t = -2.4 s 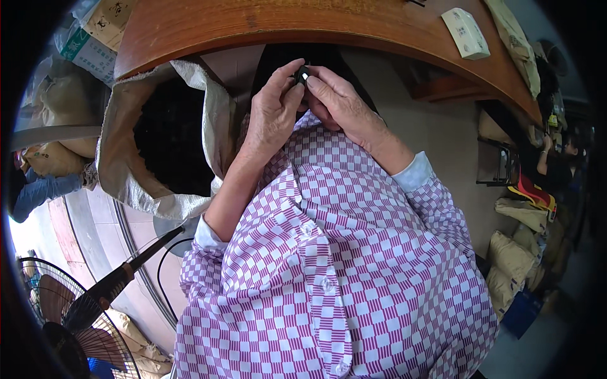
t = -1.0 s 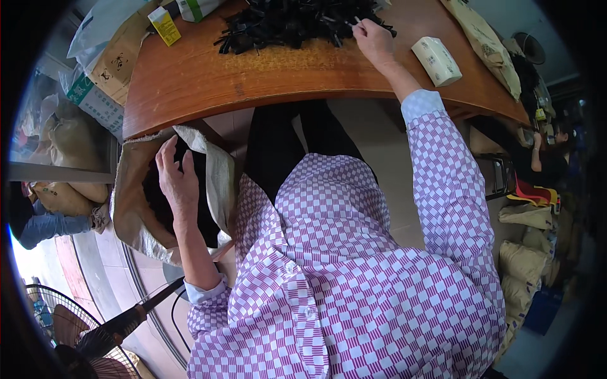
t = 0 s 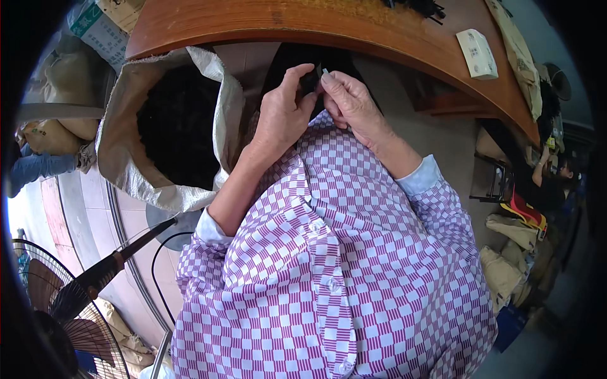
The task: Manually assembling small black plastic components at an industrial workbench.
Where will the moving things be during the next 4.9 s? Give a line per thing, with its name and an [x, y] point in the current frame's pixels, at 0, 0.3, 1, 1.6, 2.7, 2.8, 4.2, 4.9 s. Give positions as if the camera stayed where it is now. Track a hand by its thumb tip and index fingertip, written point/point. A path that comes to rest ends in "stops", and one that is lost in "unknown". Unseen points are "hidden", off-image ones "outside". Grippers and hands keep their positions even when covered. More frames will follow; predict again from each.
small metal blade: [325, 73] [319, 83] [308, 82] [340, 74] [324, 77] [322, 77] outside [335, 82]
left hand: [313, 98]/[308, 70] [316, 94]/[312, 77] [302, 93]/[302, 75] [294, 74]/[305, 56] [316, 86]/[318, 65] [316, 86]/[318, 66] [209, 61]/[195, 45] [324, 68]/[317, 46]
right hand: [324, 79]/[324, 94] [323, 85]/[318, 94] [310, 88]/[305, 87] [328, 81]/[319, 78] [333, 80]/[315, 76] [332, 80]/[314, 74] outside [333, 85]/[325, 78]

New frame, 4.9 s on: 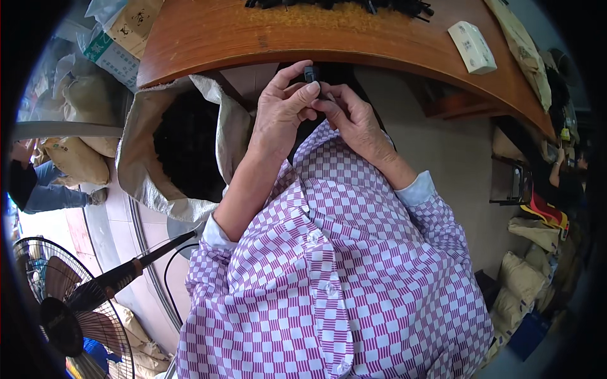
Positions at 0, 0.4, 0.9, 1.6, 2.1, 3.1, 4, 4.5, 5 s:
small metal blade: [329, 97] [320, 93] [318, 92] [339, 86] [337, 87] [299, 103] [388, 12] [388, 21] hidden
small black plastic part: [310, 76] [315, 86] [313, 95] [297, 87] [321, 102] [290, 101] hidden hidden hidden
small black plastic part: hidden hidden hidden hidden hidden hidden [379, 6] [377, 9] [313, 81]
left hand: [314, 85]/[308, 64] [320, 99]/[318, 76] [313, 101]/[317, 80] [294, 90]/[295, 73] [318, 106]/[323, 88] [300, 110]/[297, 96] [184, 113]/[178, 101] [246, 80]/[244, 64] [298, 82]/[308, 66]
right hand: [326, 100]/[320, 94] [326, 94]/[315, 88] [318, 96]/[310, 87] [326, 93]/[320, 94] [328, 98]/[326, 101] [305, 105]/[305, 114] [375, 18]/[388, 17] [379, 25]/[386, 26] [323, 106]/[320, 98]

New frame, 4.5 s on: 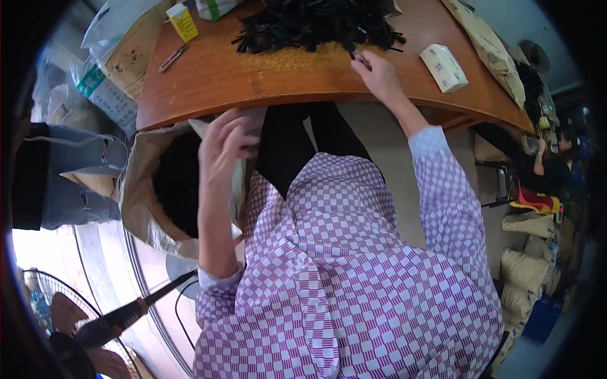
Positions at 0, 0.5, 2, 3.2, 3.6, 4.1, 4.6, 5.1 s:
small metal blade: [360, 59] hidden [312, 133] [291, 145] [272, 143] [332, 26] [331, 24] [335, 32]
small black plastic part: [350, 48] [297, 125] [279, 132] [285, 145] [265, 147] hidden hidden hidden
left hand: [240, 129]/[236, 112] [285, 128]/[293, 112] [282, 135]/[278, 119] [292, 154]/[289, 138] [270, 151]/[262, 136] [193, 168]/[180, 155] [207, 161]/[198, 148] [236, 149]/[232, 135]
right hand: [353, 64]/[359, 63] [308, 147]/[304, 140] [304, 136]/[299, 130] [294, 149]/[293, 153] [279, 141]/[280, 145] [320, 34]/[328, 21] [325, 33]/[333, 37] [331, 39]/[340, 43]

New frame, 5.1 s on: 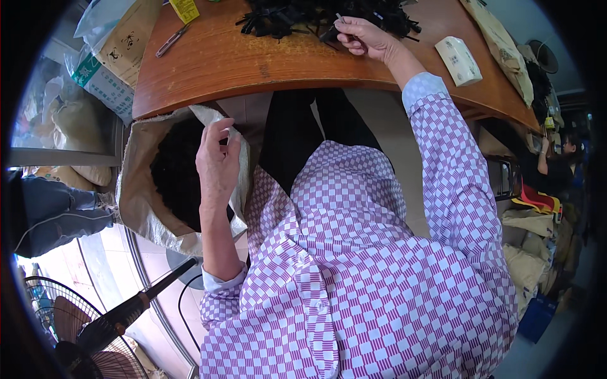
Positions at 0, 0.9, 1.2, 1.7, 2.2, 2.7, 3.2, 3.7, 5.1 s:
small metal blade: [340, 17] [334, 114] [335, 117] [304, 132] [298, 124] [327, 113] [321, 120] [297, 133] [366, 29]
small black plastic part: [330, 34] [332, 142] [325, 140] [304, 127] [298, 122] [299, 128] [304, 135] [289, 133] hidden
left hand: [234, 136]/[229, 121] [319, 141]/[323, 124] [327, 147]/[320, 130] [306, 140]/[306, 119] [296, 133]/[298, 114] [295, 129]/[295, 108] [304, 143]/[306, 121] [297, 142]/[291, 126] [216, 132]/[210, 120]
right hand: [336, 24]/[344, 29] [342, 124]/[336, 131] [334, 127]/[324, 129] [309, 133]/[298, 128] [302, 127]/[293, 123] [316, 124]/[309, 120] [313, 134]/[307, 133] [301, 136]/[298, 142] [359, 35]/[362, 41]

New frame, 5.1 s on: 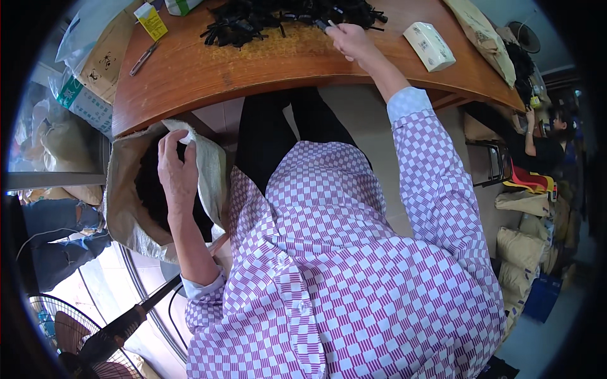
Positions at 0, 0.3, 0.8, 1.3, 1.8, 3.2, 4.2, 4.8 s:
small metal blade: [332, 25] [317, 51] [302, 77] [286, 106] [270, 138] [280, 120] [260, 129] [276, 61]
small black plastic part: [322, 26] [302, 47] [278, 149] [275, 158] [257, 138] [271, 146] [260, 125] hidden
left hand: [191, 145]/[184, 135] [225, 116]/[241, 107] [249, 145]/[283, 137] [258, 149]/[277, 136] [268, 145]/[259, 129] [264, 140]/[274, 121] [259, 139]/[255, 118] [172, 157]/[167, 144]
right hand: [325, 31]/[330, 37] [314, 57]/[316, 55] [296, 143]/[279, 132] [294, 147]/[266, 139] [275, 141]/[272, 142] [275, 133]/[269, 134] [266, 130]/[252, 124] [262, 50]/[271, 37]

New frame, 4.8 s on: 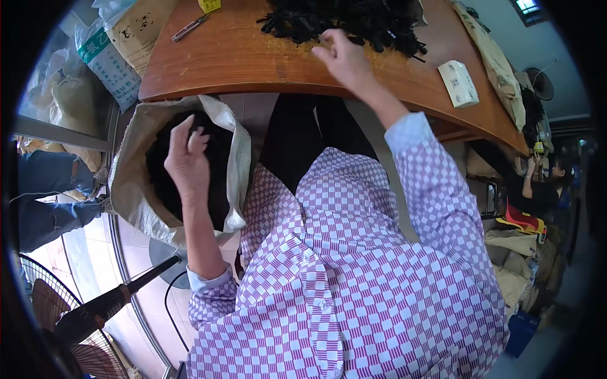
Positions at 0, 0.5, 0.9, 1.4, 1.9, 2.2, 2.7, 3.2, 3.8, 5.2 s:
small metal blade: [325, 66] [340, 32] [368, 42] [344, 93] [318, 119] [310, 122] [309, 121] [336, 113] [329, 113] [313, 40]
small black plastic part: hidden hidden [349, 41] [325, 90] [305, 114] [302, 121] [305, 124] [298, 121] [312, 127] hidden
left hand: [199, 133]/[197, 118] [213, 126]/[195, 106] [319, 88]/[303, 55] [327, 103]/[323, 66] [315, 125]/[311, 104] [311, 132]/[309, 114] [305, 132]/[307, 114] [295, 117]/[301, 98] [314, 135]/[320, 113] [207, 140]/[196, 119]
right hand: [312, 52]/[322, 42] [337, 39]/[339, 48] [358, 45]/[361, 52] [339, 97]/[339, 112] [327, 116]/[319, 123] [314, 126]/[310, 132] [312, 125]/[310, 129] [324, 120]/[318, 118] [320, 119]/[312, 118] [307, 46]/[312, 37]

